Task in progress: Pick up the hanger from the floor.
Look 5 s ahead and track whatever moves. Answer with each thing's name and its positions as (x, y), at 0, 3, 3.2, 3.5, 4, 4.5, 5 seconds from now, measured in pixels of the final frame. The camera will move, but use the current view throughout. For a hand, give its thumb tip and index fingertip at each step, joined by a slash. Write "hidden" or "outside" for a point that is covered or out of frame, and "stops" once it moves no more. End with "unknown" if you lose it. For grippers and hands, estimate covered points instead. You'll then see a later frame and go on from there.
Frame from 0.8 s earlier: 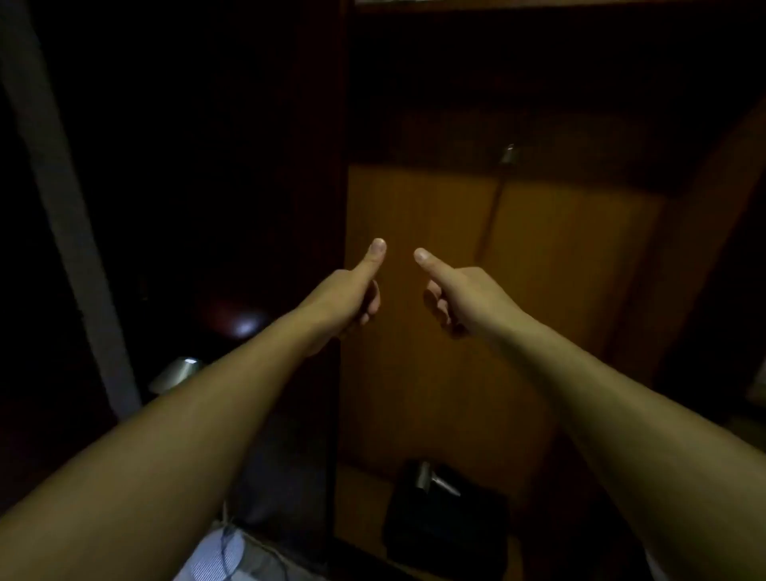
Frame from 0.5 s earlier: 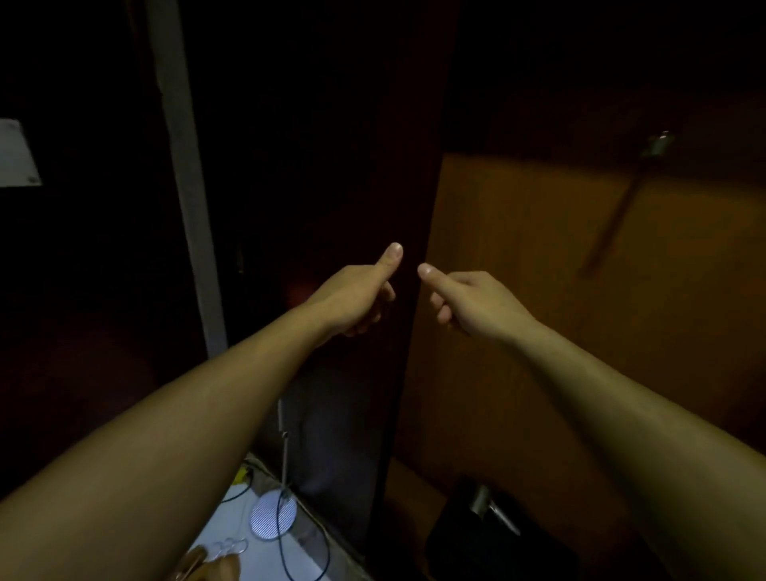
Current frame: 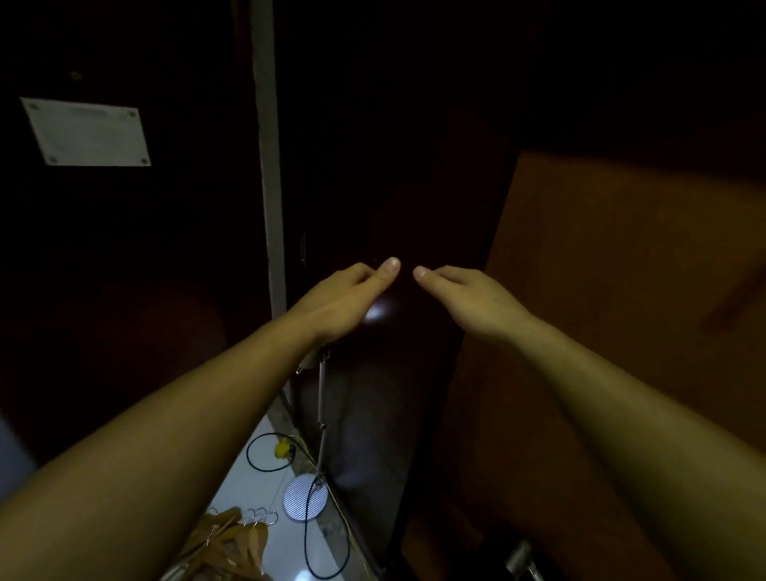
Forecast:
left hand: (395, 256)/(388, 278) (76, 532)/(73, 563) (95, 535)/(95, 555) (114, 539)/(103, 559) (127, 552)/(114, 565) (133, 555)/(118, 551) (129, 558)/(135, 552)

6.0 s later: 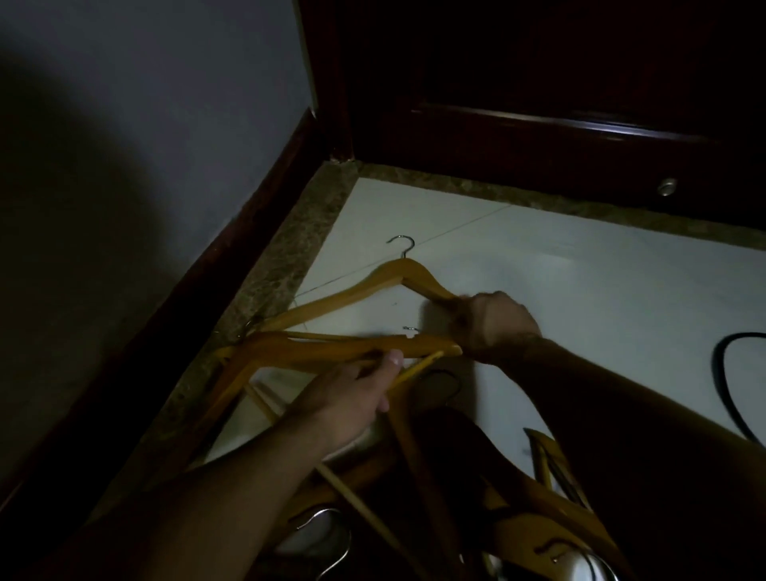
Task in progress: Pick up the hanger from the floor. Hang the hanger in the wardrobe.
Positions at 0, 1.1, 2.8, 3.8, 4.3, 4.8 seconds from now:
light wooden hanger: (402, 273) (462, 273) hidden hidden hidden hidden
orange-brown wooden hanger: (275, 352) (404, 304) hidden hidden hidden hidden
left hand: (402, 339)/(393, 409) (437, 359)/(442, 376) unknown
right hand: (448, 325)/(454, 311) (510, 373)/(511, 384) unknown

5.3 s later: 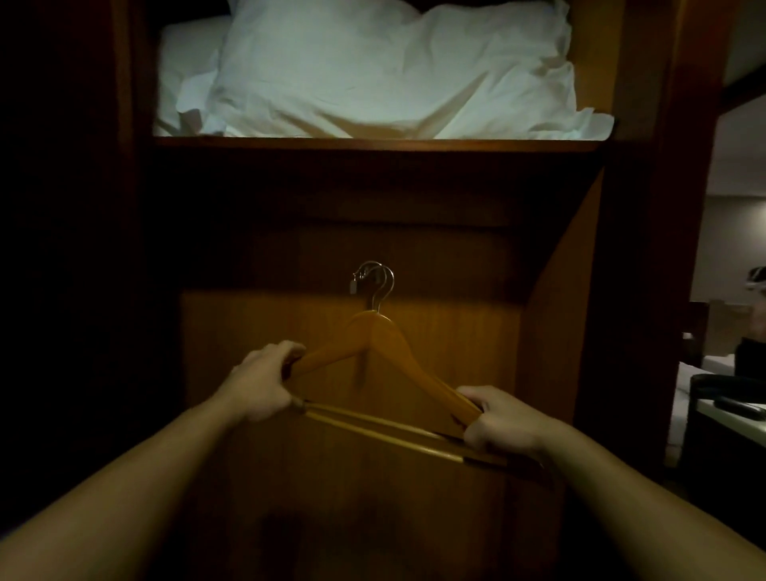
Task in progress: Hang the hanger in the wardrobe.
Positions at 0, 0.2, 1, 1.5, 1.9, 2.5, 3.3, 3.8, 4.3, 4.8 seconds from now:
light wooden hanger: (383, 331) (383, 321) (395, 298) (376, 298) (375, 308) (357, 315) stops
orange-brown wooden hanger: (369, 337) (370, 330) (385, 320) (379, 317) (374, 318) (384, 307) (369, 302) (366, 309) (367, 321) (367, 321)
left hand: (309, 407)/(304, 346) (331, 358)/(326, 337) (357, 336)/(359, 329) (356, 330)/(360, 324) (350, 332)/(353, 326) (359, 319)/(361, 317) (348, 323)/(344, 308) (344, 329)/(339, 316) (338, 327)/(331, 313) (266, 339)/(253, 322)
right hand: (463, 446)/(455, 425) (457, 428)/(447, 409) (432, 350)/(438, 357) (410, 341)/(415, 344) (410, 345)/(418, 352) (388, 324)/(393, 317) (378, 313)/(389, 300) (379, 321)/(391, 312) (362, 324)/(369, 321) (289, 340)/(297, 337)

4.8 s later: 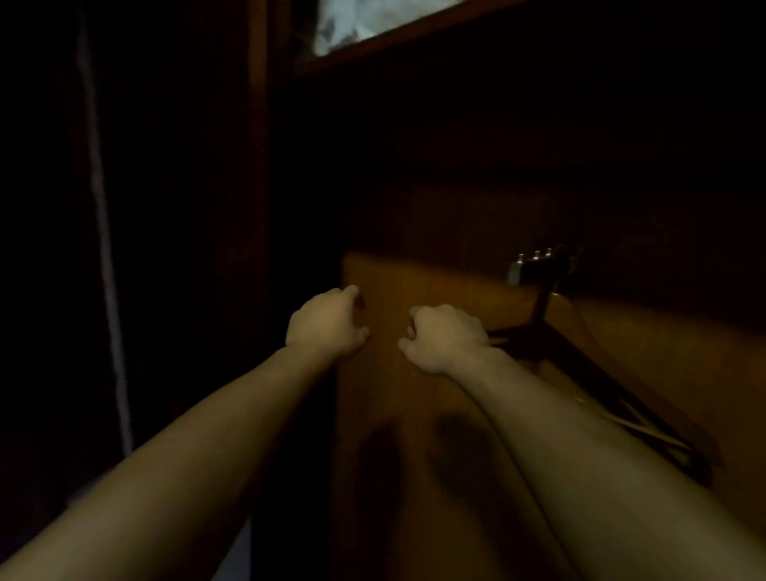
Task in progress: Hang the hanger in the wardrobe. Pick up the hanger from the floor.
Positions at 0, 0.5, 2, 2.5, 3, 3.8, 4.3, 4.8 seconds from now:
left hand: (373, 328)/(363, 302) outside outside outside outside outside unknown
right hand: (400, 337)/(413, 335) (27, 404)/(68, 385) outside outside outside outside unknown

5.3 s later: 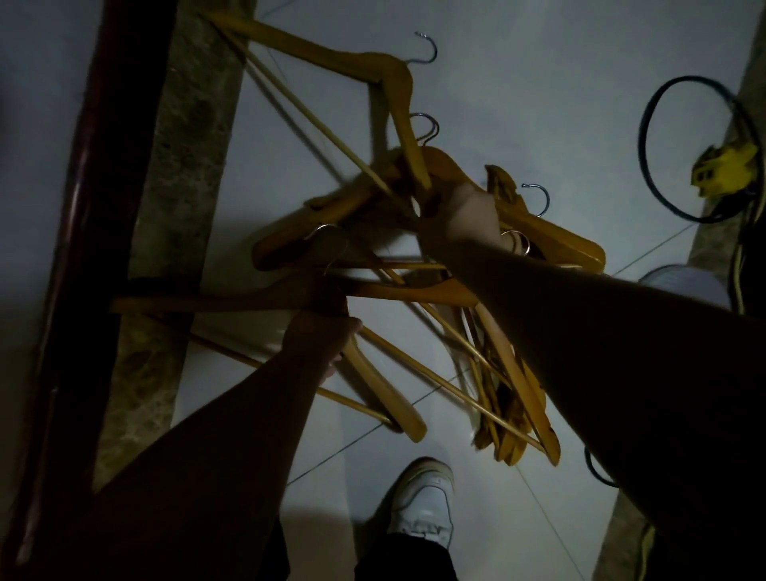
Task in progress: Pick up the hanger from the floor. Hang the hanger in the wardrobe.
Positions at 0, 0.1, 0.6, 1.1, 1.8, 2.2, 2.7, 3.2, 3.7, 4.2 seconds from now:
slim wooden hanger: (387, 75) (389, 84) (317, 151) outside hidden hidden hidden hidden hidden hidden
wide-shouldered wooden hanger: (321, 295) (318, 295) (320, 313) hidden hidden hidden hidden hidden hidden hidden
left hand: (363, 320)/(354, 325) (362, 317)/(352, 325) (378, 345)/(370, 350) (530, 423)/(445, 381) unknown
right hand: (420, 212)/(421, 205) (407, 223)/(421, 203) (404, 376)/(405, 360) outside unknown

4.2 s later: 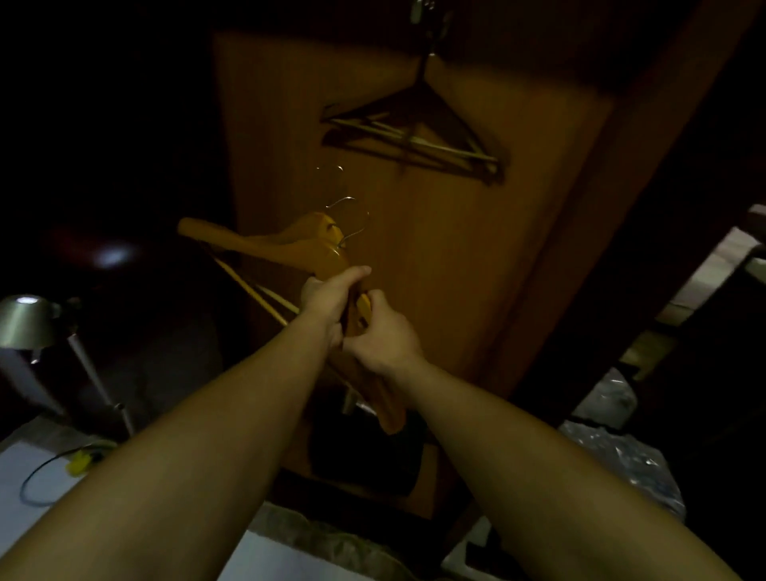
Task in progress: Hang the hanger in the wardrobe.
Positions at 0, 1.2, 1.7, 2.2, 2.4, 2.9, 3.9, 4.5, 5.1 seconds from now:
slim wooden hanger: (321, 230) (422, 104) (472, 78) (461, 58) (448, 63) (437, 66) (428, 58) (428, 58) hidden
wide-shouldered wooden hanger: (323, 260) (463, 120) (477, 112) (455, 106) (449, 99) (441, 100) (452, 65) (443, 56) (435, 71)
left hand: (372, 269)/(356, 275) (390, 147)/(387, 124) (414, 125)/(417, 120) (395, 114)/(394, 107) (391, 109)/(389, 100) (386, 112)/(385, 107) (403, 94)/(397, 87) (413, 81)/(390, 81) (406, 96)/(383, 96)
right hand: (330, 335)/(356, 301) (479, 197)/(477, 184) (485, 157)/(498, 142) (495, 106)/(487, 119) (482, 106)/(475, 116) (465, 103)/(458, 117) (462, 95)/(477, 67) (452, 88)/(469, 59) (444, 100)/(460, 73)

